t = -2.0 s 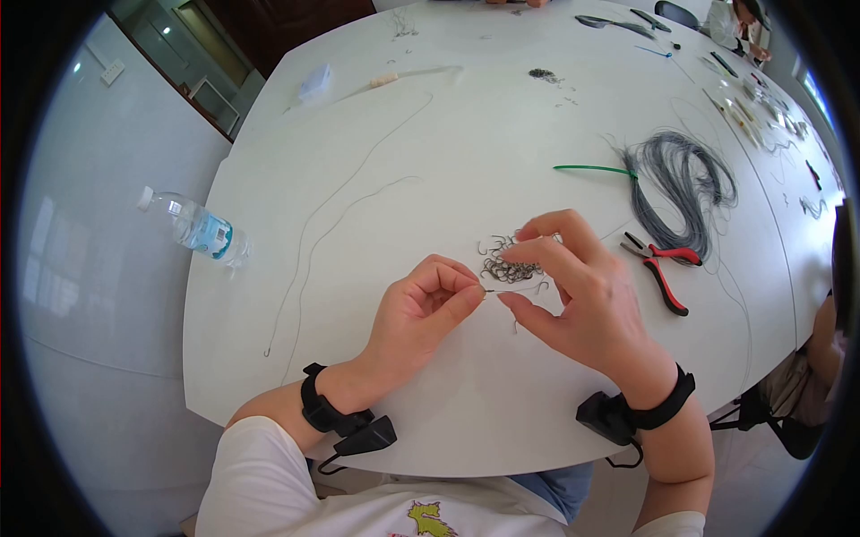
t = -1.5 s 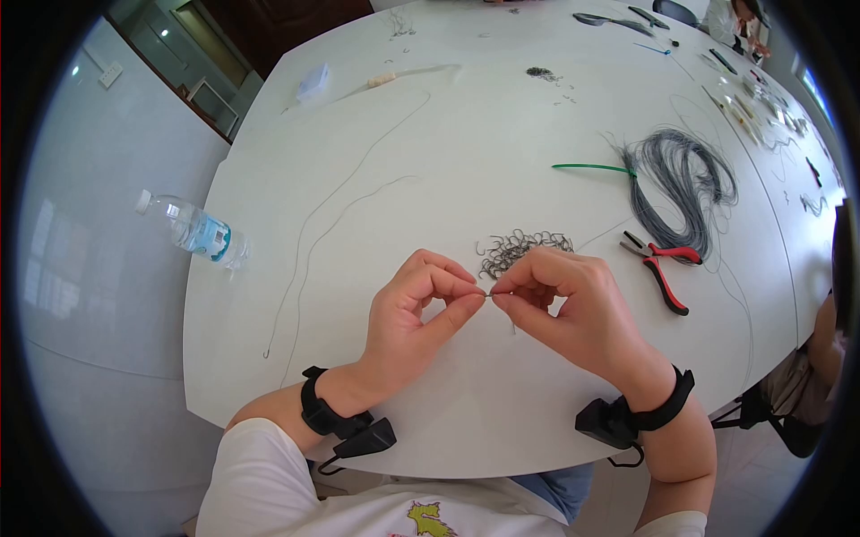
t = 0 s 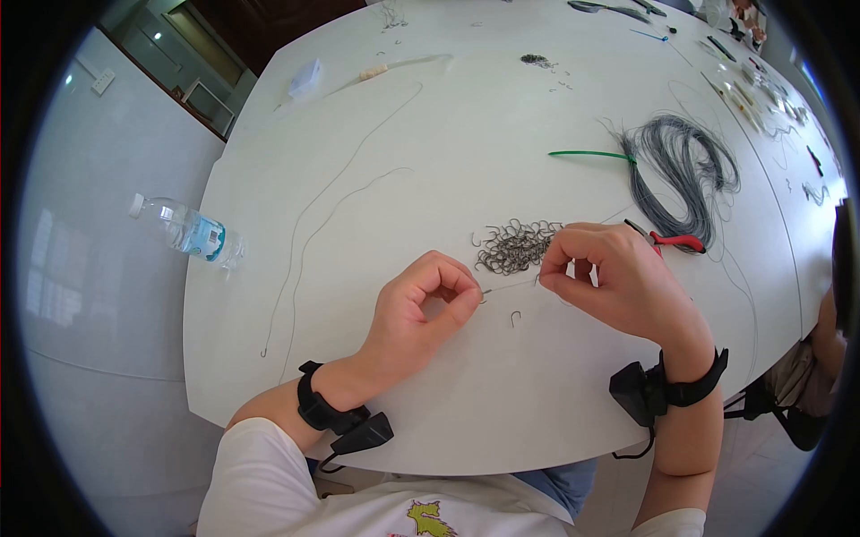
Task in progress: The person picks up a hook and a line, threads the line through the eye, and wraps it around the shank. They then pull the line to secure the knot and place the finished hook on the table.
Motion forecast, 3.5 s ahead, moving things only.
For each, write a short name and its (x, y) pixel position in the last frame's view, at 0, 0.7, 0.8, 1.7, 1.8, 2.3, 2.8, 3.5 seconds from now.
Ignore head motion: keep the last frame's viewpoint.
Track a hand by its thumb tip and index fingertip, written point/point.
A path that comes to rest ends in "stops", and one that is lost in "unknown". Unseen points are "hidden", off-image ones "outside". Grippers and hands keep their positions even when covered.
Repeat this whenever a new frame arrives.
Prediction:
thin gray fishing line strand: (515, 285) (495, 305) (490, 299) stops
right hand: (557, 283)/(561, 276) (509, 311)/(510, 308) (506, 304)/(507, 303) (495, 297)/(499, 301) stops

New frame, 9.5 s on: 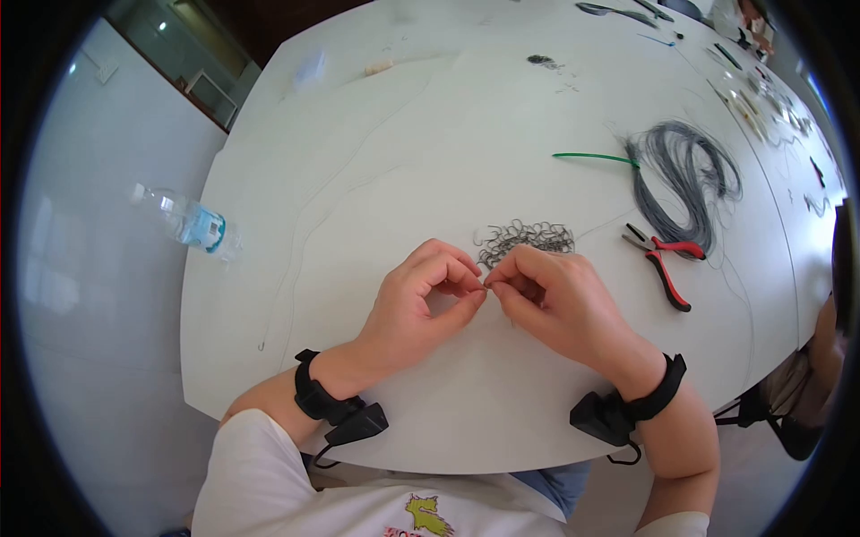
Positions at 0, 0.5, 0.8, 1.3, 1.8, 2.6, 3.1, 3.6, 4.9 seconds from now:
small metal fishing hook: (485, 285) (544, 220) (564, 208) (553, 223) (574, 186) (604, 89) (611, 103) (601, 89) (688, 123)
thin gray fishing line strand: (490, 285) (551, 220) (571, 210) (560, 225) (582, 189) (614, 90) (653, 141) (650, 161) (684, 208)
left hand: (479, 296)/(473, 291) (537, 232)/(530, 224) (554, 207)/(550, 215) (545, 227)/(538, 236) (554, 192)/(545, 189) (574, 104)/(562, 85) (585, 114)/(564, 99) (577, 103)/(563, 92) (536, 328)/(530, 311)
right hand: (504, 295)/(505, 286) (564, 233)/(566, 223) (586, 231)/(590, 215) (575, 240)/(579, 229) (596, 208)/(603, 197) (642, 105)/(655, 101) (690, 119)/(689, 56) (658, 106)/(658, 98) (709, 137)/(699, 108)

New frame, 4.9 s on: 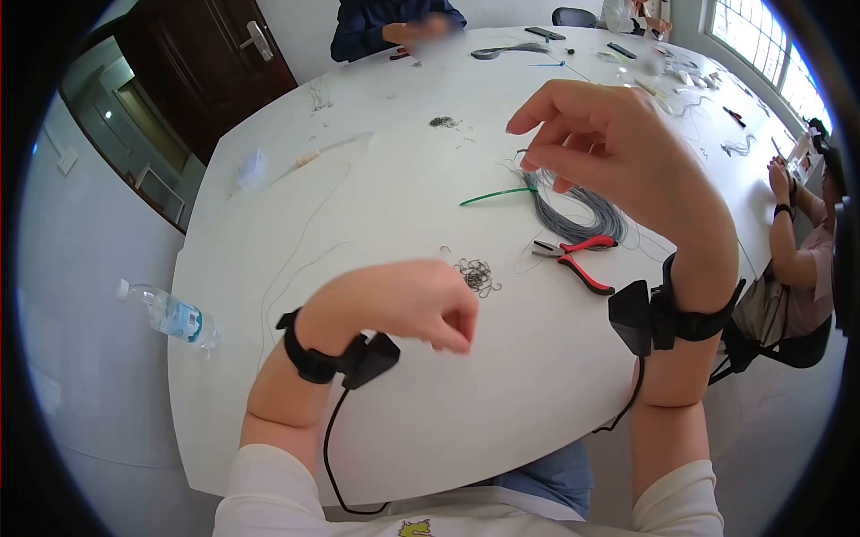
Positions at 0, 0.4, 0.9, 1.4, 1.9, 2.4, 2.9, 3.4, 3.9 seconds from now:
small metal fishing hook: (520, 150) (540, 146) (536, 150) (534, 150) (541, 145) (453, 161) stops
thin gray fishing line strand: (535, 215) (555, 198) (552, 207) (551, 209) (560, 204) (498, 204) (496, 203) (479, 193) (477, 199)
pile of metal fishing hooks: (472, 277) (485, 275) (455, 246) (438, 246) (450, 262) (433, 250) stops
left hand: (463, 345)/(457, 334) (476, 299)/(467, 293) (478, 321)/(478, 326) (490, 283)/(504, 257) (435, 251)/(433, 235) (437, 171)/(437, 165) (438, 174)/(429, 170) (434, 174)/(426, 175) (428, 171)/(420, 170)
right hand: (539, 154)/(528, 135) (562, 145)/(549, 130) (558, 148)/(546, 136) (557, 147)/(547, 135) (565, 146)/(551, 128) (487, 160)/(470, 124) (484, 163)/(469, 128) (481, 164)/(478, 139) (481, 160)/(489, 154)

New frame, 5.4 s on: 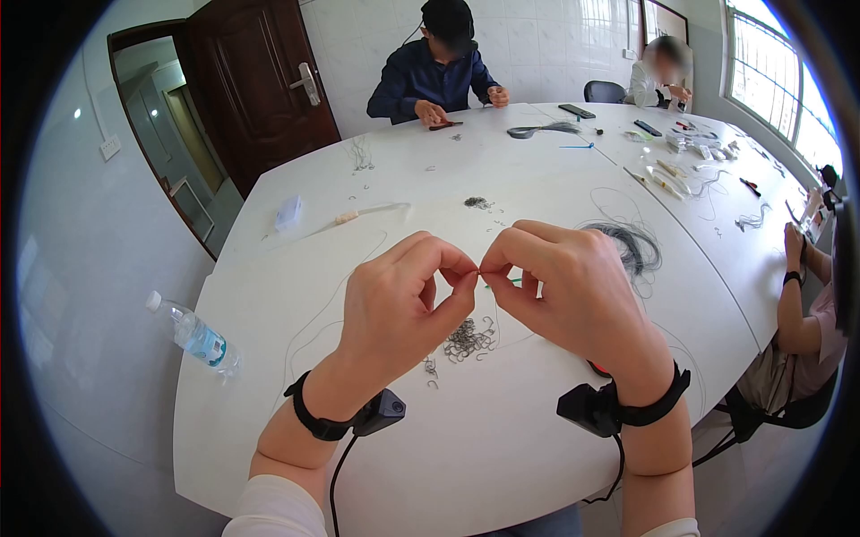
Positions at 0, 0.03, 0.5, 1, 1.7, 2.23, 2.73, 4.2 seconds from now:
right hand: (501, 276)/(509, 271) (501, 276)/(509, 271) (502, 275)/(508, 266) (497, 274)/(505, 270) (496, 275)/(505, 266) (501, 273)/(508, 268) (502, 271)/(511, 260) (506, 262)/(512, 252)

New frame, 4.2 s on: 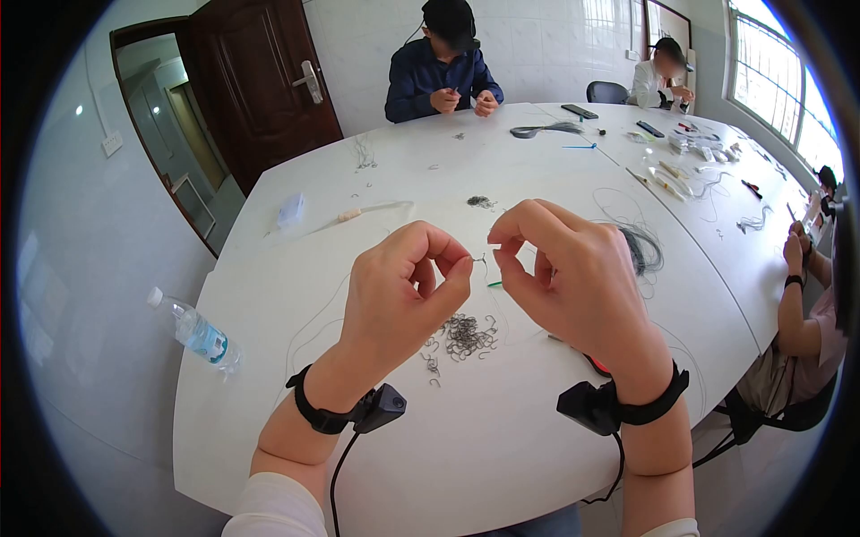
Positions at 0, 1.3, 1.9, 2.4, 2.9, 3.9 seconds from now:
right hand: (509, 261)/(516, 251) (506, 259)/(510, 256) (504, 262)/(502, 256) (499, 268)/(502, 262) (506, 262)/(515, 257) (512, 260)/(515, 252)

